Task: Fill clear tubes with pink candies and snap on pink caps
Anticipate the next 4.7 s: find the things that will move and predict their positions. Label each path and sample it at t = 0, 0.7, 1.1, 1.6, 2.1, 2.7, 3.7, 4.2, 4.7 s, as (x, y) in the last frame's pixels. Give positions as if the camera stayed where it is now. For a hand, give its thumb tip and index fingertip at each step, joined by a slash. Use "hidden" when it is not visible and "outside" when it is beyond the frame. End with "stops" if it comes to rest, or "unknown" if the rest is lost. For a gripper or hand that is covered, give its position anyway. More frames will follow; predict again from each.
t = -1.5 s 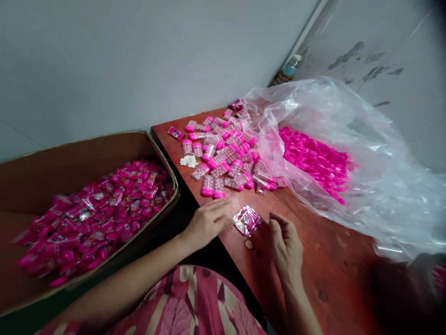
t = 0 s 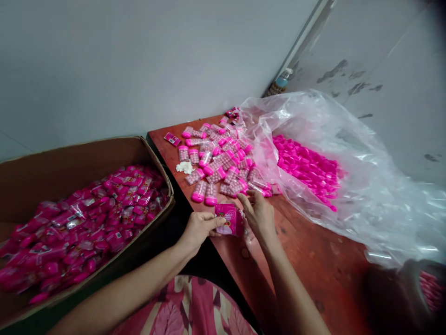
pink printed label sleeve: (224, 218) (213, 209) (211, 214) (203, 202) (203, 197) (206, 201) (216, 197) (216, 204) hidden
left hand: (227, 218)/(226, 224) (215, 209)/(216, 214) (213, 208)/(211, 213) (203, 200)/(203, 201) (201, 195)/(201, 196) (207, 196)/(205, 198) (223, 208)/(221, 216) (223, 215)/(221, 224) (210, 213)/(209, 202)
right hand: (238, 194)/(243, 193) (235, 217)/(240, 212) (236, 181)/(248, 184) (244, 195)/(248, 187) (251, 207)/(252, 196) (226, 221)/(225, 223) (218, 222)/(216, 228) (220, 225)/(221, 222) (251, 225)/(250, 224)

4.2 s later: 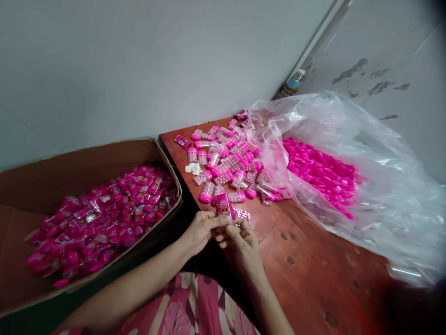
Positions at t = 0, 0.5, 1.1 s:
left hand: (230, 216)/(228, 225) (217, 214)/(216, 203) (239, 232)/(248, 229)
right hand: (227, 226)/(228, 223) (258, 228)/(257, 227) unknown

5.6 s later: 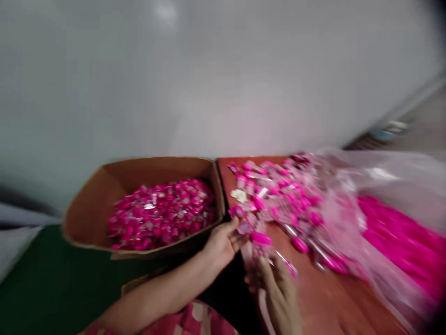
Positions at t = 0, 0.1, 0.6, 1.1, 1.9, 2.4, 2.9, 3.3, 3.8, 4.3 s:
pink printed label sleeve: (240, 219) (248, 219) (260, 225) (273, 236) (273, 239) (269, 240) (226, 197) hidden hidden hidden
pink-capped candy tube: hidden (266, 253) (264, 255) (271, 261) (275, 260) (271, 256) (229, 198) hidden hidden hidden
left hand: (238, 219)/(241, 220) (244, 220)/(246, 221) (263, 230)/(260, 234) (279, 248)/(274, 258) (281, 252)/(278, 262) (279, 253)/(276, 266) (247, 219)/(254, 219) (285, 276)/(296, 272) (286, 279)/(293, 270) (289, 273)/(297, 267)

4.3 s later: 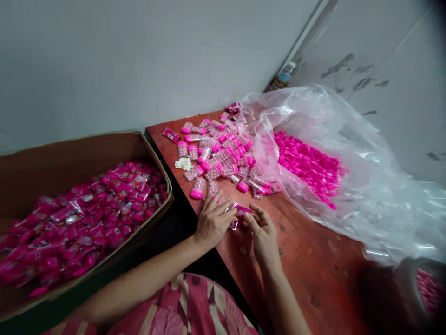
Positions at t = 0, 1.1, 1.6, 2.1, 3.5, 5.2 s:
pink printed label sleeve: (240, 210) (191, 197) (198, 192) (200, 192) hidden hidden
pink-capped candy tube: (213, 189) (213, 195) (210, 212) (210, 212) hidden hidden
pink printed label sleeve: hidden hidden hidden hidden (234, 213) (212, 198)
left hand: (236, 217)/(241, 209) (192, 195)/(192, 198) (200, 190)/(199, 195) (210, 198)/(209, 207) (211, 208)/(213, 194) (212, 194)/(211, 196)
right hand: (248, 213)/(250, 206) (220, 193)/(220, 192) (212, 216)/(216, 215) (211, 217)/(215, 215) (252, 210)/(251, 213) (246, 185)/(240, 179)

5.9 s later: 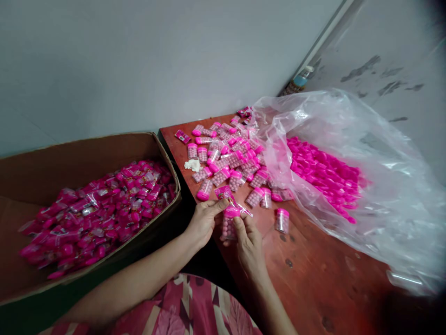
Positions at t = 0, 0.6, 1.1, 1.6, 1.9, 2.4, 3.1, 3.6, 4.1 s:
pink printed label sleeve: (224, 195) (230, 198) (224, 200) (221, 202) (224, 206) hidden hidden hidden hidden
pink-capped candy tube: (230, 224) (232, 224) (230, 216) (226, 218) (227, 216) hidden hidden hidden hidden
pink printed label sleeve: hidden hidden hidden hidden hidden (242, 218) (251, 219) (245, 222) (236, 205)
pink-capped candy tube: (282, 220) (282, 220) (282, 220) (282, 220) (282, 220) (282, 220) (282, 220) (285, 218) (266, 227)
left hand: (229, 200)/(229, 209) (237, 212)/(233, 222) (233, 207)/(231, 213) (230, 210)/(231, 217) (234, 218)/(233, 224) (203, 194)/(211, 187) (243, 224)/(249, 218) (248, 224)/(244, 228) (236, 202)/(233, 206)
right hand: (236, 219)/(231, 217) (239, 217)/(239, 219) (234, 229)/(237, 219) (231, 234)/(235, 223) (232, 229)/(237, 224) (258, 219)/(259, 220) (255, 221)/(259, 216) (277, 215)/(278, 213) (264, 228)/(261, 231)

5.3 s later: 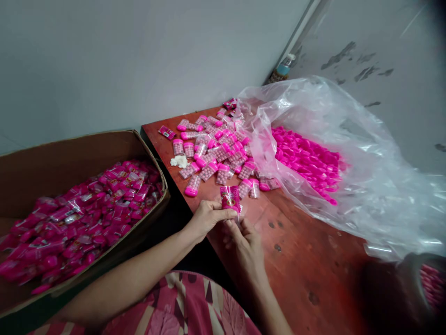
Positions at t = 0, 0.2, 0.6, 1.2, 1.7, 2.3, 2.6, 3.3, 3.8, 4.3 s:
pink printed label sleeve: (229, 197) (228, 197) (225, 195) (225, 204) (192, 187) hidden hidden hidden hidden hidden
pink-capped candy tube: (231, 221) (230, 219) (228, 211) (226, 212) (197, 190) hidden hidden hidden hidden hidden
pink printed label sleeve: hidden hidden hidden hidden (227, 207) (234, 211) (239, 209) (221, 206) (211, 194) (217, 193)
pink-capped candy tube: (245, 189) (245, 189) (245, 189) (245, 189) (245, 189) (245, 189) (245, 189) (241, 186) (231, 217) (223, 218)
left hand: (236, 212)/(234, 216) (235, 211)/(236, 216) (232, 206)/(229, 213) (231, 217)/(230, 226) (197, 198)/(203, 203) (230, 214)/(235, 210) (233, 214)/(239, 206) (225, 204)/(224, 210) (211, 189)/(211, 192) (223, 196)/(221, 205)
right hand: (230, 222)/(228, 223) (230, 222)/(226, 224) (229, 222)/(227, 220) (230, 222)/(234, 222) (227, 217)/(232, 213) (249, 217)/(247, 216) (243, 210)/(247, 202) (238, 184)/(248, 189) (229, 218)/(232, 216) (223, 220)/(221, 219)

